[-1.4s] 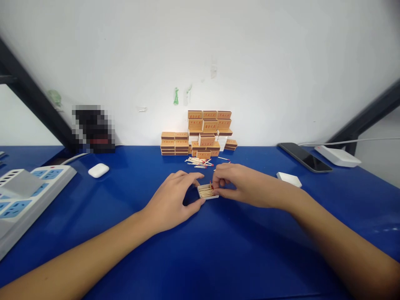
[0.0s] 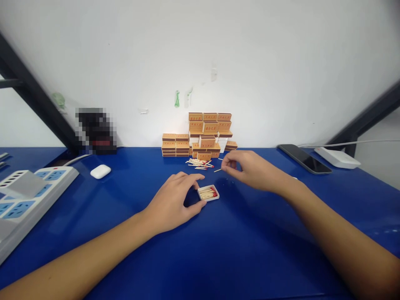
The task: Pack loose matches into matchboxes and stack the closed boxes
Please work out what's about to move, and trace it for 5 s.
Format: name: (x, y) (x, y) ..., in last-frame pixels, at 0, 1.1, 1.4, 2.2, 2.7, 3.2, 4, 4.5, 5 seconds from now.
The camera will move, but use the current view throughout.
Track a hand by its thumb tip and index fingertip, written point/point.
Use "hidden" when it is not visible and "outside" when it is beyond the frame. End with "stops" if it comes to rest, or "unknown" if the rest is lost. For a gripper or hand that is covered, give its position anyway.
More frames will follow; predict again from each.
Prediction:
red-tipped match: (218, 170) (207, 191) hidden hidden hidden hidden hidden hidden hidden
red-tipped match: (221, 159) (221, 159) (222, 159) (223, 159) (218, 165) (208, 190) hidden hidden hidden
red-tipped match: hidden hidden hidden hidden hidden hidden (210, 165) (215, 170) (209, 186)
left hand: (204, 201)/(207, 178) (205, 201)/(207, 178) (205, 201)/(208, 178) (204, 201)/(209, 179) (203, 200)/(208, 179) (203, 200)/(206, 178) (206, 201)/(209, 197) (205, 201)/(209, 192) (204, 201)/(209, 177)
right hand: (225, 169)/(225, 172) (211, 190)/(212, 196) (220, 169)/(216, 169) (225, 162)/(224, 167) (222, 161)/(224, 167) (213, 185)/(214, 191) (215, 167)/(214, 166) (220, 170)/(222, 173) (216, 183)/(218, 188)

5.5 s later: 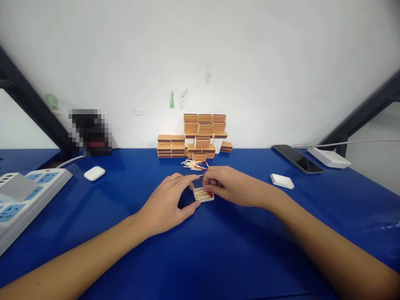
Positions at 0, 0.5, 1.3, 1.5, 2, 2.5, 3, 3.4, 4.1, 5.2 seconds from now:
red-tipped match: (208, 165) (208, 166) (209, 168) (212, 171) (200, 189) hidden hidden hidden hidden hidden
left hand: (198, 202)/(202, 178) (195, 199)/(199, 171) (197, 202)/(201, 175) (196, 201)/(201, 174) (195, 200)/(198, 173) (195, 200)/(199, 174) stops
right hand: (207, 184)/(209, 190) (204, 175)/(206, 179) (213, 165)/(207, 167) (216, 167)/(215, 170) (205, 183)/(205, 189) (206, 179)/(205, 184) (214, 173)/(219, 176) (209, 174)/(216, 176) (207, 177)/(210, 181) (203, 172)/(202, 173)

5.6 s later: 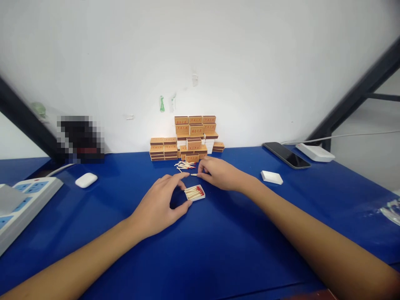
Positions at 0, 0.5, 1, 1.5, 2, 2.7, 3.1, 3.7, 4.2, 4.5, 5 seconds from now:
white matchbox tray: (272, 178) (272, 178) (272, 178) (272, 178) (272, 178) (272, 178) (272, 178) (272, 178) (272, 178) (270, 176) (242, 170)
red-tipped match: (194, 175) (198, 178) (198, 177) (193, 191) (193, 192) hidden hidden hidden hidden hidden hidden
left hand: (189, 200)/(191, 175) (188, 201)/(191, 175) (188, 201)/(191, 175) (188, 201)/(191, 176) (188, 202)/(191, 176) (188, 200)/(193, 180) (188, 200)/(194, 188) (190, 202)/(197, 193) (196, 210)/(199, 188) (194, 208)/(197, 194) (192, 204)/(197, 191)
right hand: (198, 174)/(199, 175) (200, 178)/(203, 179) (200, 176)/(204, 181) (197, 185)/(199, 189) (197, 190)/(200, 192) (200, 187)/(202, 190) (200, 191)/(204, 192) (204, 178)/(207, 183) (246, 168)/(253, 167) (271, 183)/(270, 171) (248, 176)/(249, 169)

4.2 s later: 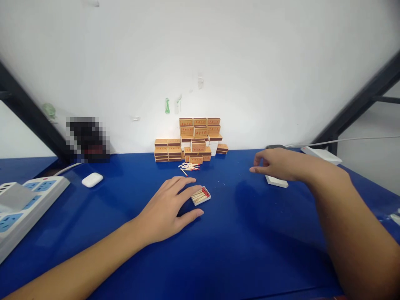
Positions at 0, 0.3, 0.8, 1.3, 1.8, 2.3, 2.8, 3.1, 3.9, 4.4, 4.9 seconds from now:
white matchbox tray full of matches: (201, 196) (201, 195) (200, 196) (199, 195) (198, 197) (201, 192) (205, 181) (203, 180) (201, 175) (198, 177) hidden
orange matchbox sleeve: (223, 147) (223, 147) (223, 147) (221, 146) (205, 183) (185, 181) (187, 182) (187, 181) (184, 177) (188, 178) (185, 172)
white matchbox tray: (277, 182) (275, 179) (247, 172) (248, 168) stops
left hand: (201, 211)/(204, 190) (198, 209)/(201, 196) (196, 206)/(202, 193) (192, 201)/(197, 197) (195, 199)/(193, 172) (188, 189)/(184, 179) (187, 190)/(185, 178) (186, 188)/(185, 175) (187, 184)/(184, 170) (189, 186)/(187, 170) (186, 181)/(182, 165)
right hand: (250, 171)/(257, 170) (277, 186)/(275, 174) (252, 179)/(253, 172) (222, 154)/(222, 146) (217, 193)/(215, 180) (208, 201)/(208, 191) (210, 189)/(209, 179) (209, 187)/(208, 176) (204, 181)/(205, 170) (197, 185)/(195, 172) (194, 193)/(188, 167)

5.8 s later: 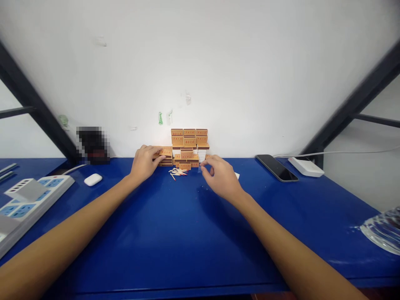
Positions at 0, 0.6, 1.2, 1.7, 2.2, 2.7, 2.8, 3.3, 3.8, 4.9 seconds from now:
white matchbox tray: (238, 176) (238, 176) (229, 177) (175, 197) (177, 197) (179, 197) stops
bunch of loose matches: (179, 172) (179, 172) (179, 172) (175, 172) (177, 177) (186, 182) (186, 182) (186, 181) (175, 186) (175, 186)
red-tipped match: hidden hidden hidden hidden hidden hidden hidden hidden (192, 181) (177, 200)
left hand: (164, 156)/(164, 150) (161, 178)/(161, 176) (165, 184)/(169, 182) (175, 204)/(174, 190) (173, 203)/(172, 194) (175, 206)/(178, 194) (175, 206)/(177, 196) stops
right hand: (204, 168)/(200, 168) (210, 163)/(212, 155) (226, 181)/(228, 178) (177, 176)/(179, 174) (181, 177)/(182, 178) (195, 176)/(192, 176) (197, 178)/(193, 177) (198, 182)/(193, 179) (196, 183)/(199, 185) (186, 189)/(186, 193)

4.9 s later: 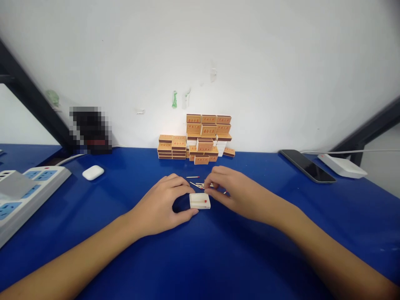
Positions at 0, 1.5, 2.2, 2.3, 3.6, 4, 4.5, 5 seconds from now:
left hand: (196, 210)/(198, 199) (196, 207)/(197, 194) (196, 208)/(196, 196) (195, 208)/(196, 196) (199, 213)/(199, 204) (200, 216)/(198, 207) (199, 216)/(198, 205) (197, 205)/(194, 194)
right hand: (209, 190)/(209, 194) (203, 196)/(204, 195) (212, 202)/(216, 205) (212, 200)/(216, 204) (200, 208)/(203, 211) (200, 212)/(202, 217) (203, 206)/(205, 210) (223, 189)/(223, 191)

